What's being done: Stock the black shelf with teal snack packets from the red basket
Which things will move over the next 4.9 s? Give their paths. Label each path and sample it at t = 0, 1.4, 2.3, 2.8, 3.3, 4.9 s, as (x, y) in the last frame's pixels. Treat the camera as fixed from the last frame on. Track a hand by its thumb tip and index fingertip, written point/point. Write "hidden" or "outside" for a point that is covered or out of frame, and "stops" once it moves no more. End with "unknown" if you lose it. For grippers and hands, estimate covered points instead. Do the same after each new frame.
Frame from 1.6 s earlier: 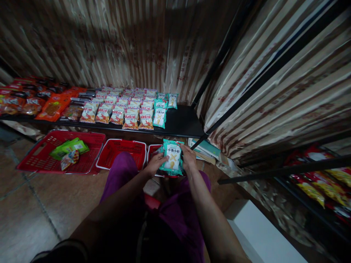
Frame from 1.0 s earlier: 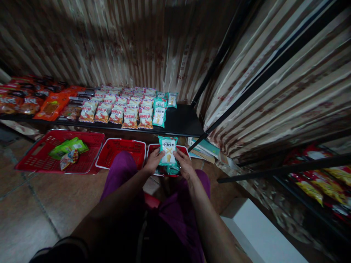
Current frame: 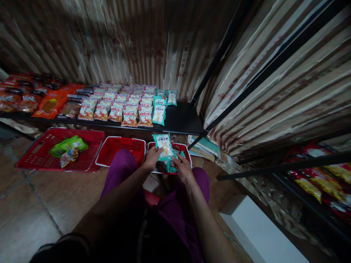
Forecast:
teal snack packet: (164, 148) (168, 147) (167, 155) (169, 158) (168, 160) (169, 148)
left hand: (165, 148)/(164, 148) (165, 151)/(160, 142) (164, 155)/(167, 151) (166, 156)/(169, 153) unknown
right hand: (172, 157)/(173, 154) (170, 155)/(173, 147) (178, 148)/(176, 147) (177, 148)/(178, 149) (175, 150)/(175, 150) (171, 159)/(175, 156)

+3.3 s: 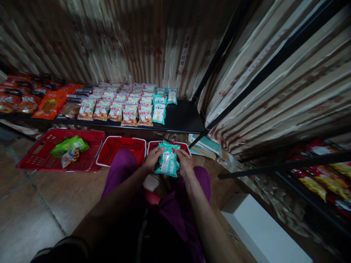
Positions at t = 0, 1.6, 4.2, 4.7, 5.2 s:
teal snack packet: (168, 159) (169, 147) (168, 154) (171, 154) (175, 145)
right hand: (175, 149)/(176, 150) (172, 158)/(175, 155) (171, 157)/(172, 152) (174, 157)/(174, 152) (178, 153)/(181, 145)

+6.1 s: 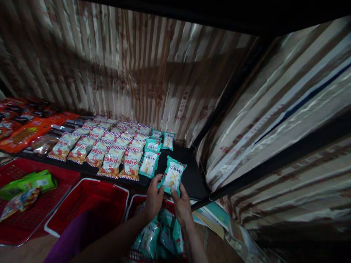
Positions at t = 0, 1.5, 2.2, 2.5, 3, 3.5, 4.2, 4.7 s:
teal snack packet: (173, 176) (171, 148) (168, 147) stops
left hand: (163, 187)/(162, 176) (169, 160)/(169, 152) (168, 160)/(168, 151) (167, 161)/(167, 152) (167, 160)/(167, 151) (167, 160)/(166, 151) (162, 162)/(165, 152) (154, 165)/(155, 154)
right hand: (172, 188)/(177, 178) (172, 152)/(175, 149) (170, 151)/(173, 149) (173, 147)/(177, 145) (171, 144)/(172, 143) (171, 147)/(176, 145) (171, 149)/(171, 147) (159, 143)/(161, 142)

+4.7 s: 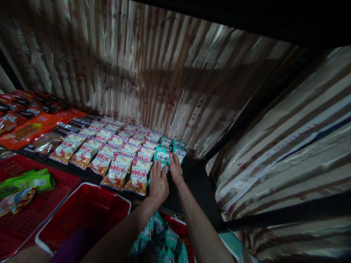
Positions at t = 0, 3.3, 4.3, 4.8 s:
teal snack packet: hidden (141, 261) outside outside
left hand: (164, 179)/(166, 167) (142, 240)/(140, 243) (146, 257)/(144, 258) outside
right hand: (171, 154)/(172, 152) (154, 251)/(154, 250) outside outside/(165, 262)

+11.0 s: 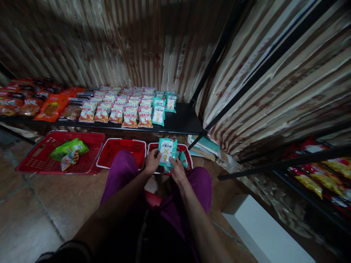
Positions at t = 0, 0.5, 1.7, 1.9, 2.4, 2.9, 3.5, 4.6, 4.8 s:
teal snack packet: (167, 153) (166, 149) (165, 134) (165, 128) (168, 116) (179, 109) (180, 108) (175, 106) (174, 106)
right hand: (170, 156)/(169, 152) (170, 158)/(171, 156) (168, 140)/(166, 141) (168, 134)/(166, 134) (171, 122)/(170, 123) (182, 115)/(181, 116) (181, 115)/(181, 116) (178, 112)/(177, 112) (178, 111)/(176, 112)

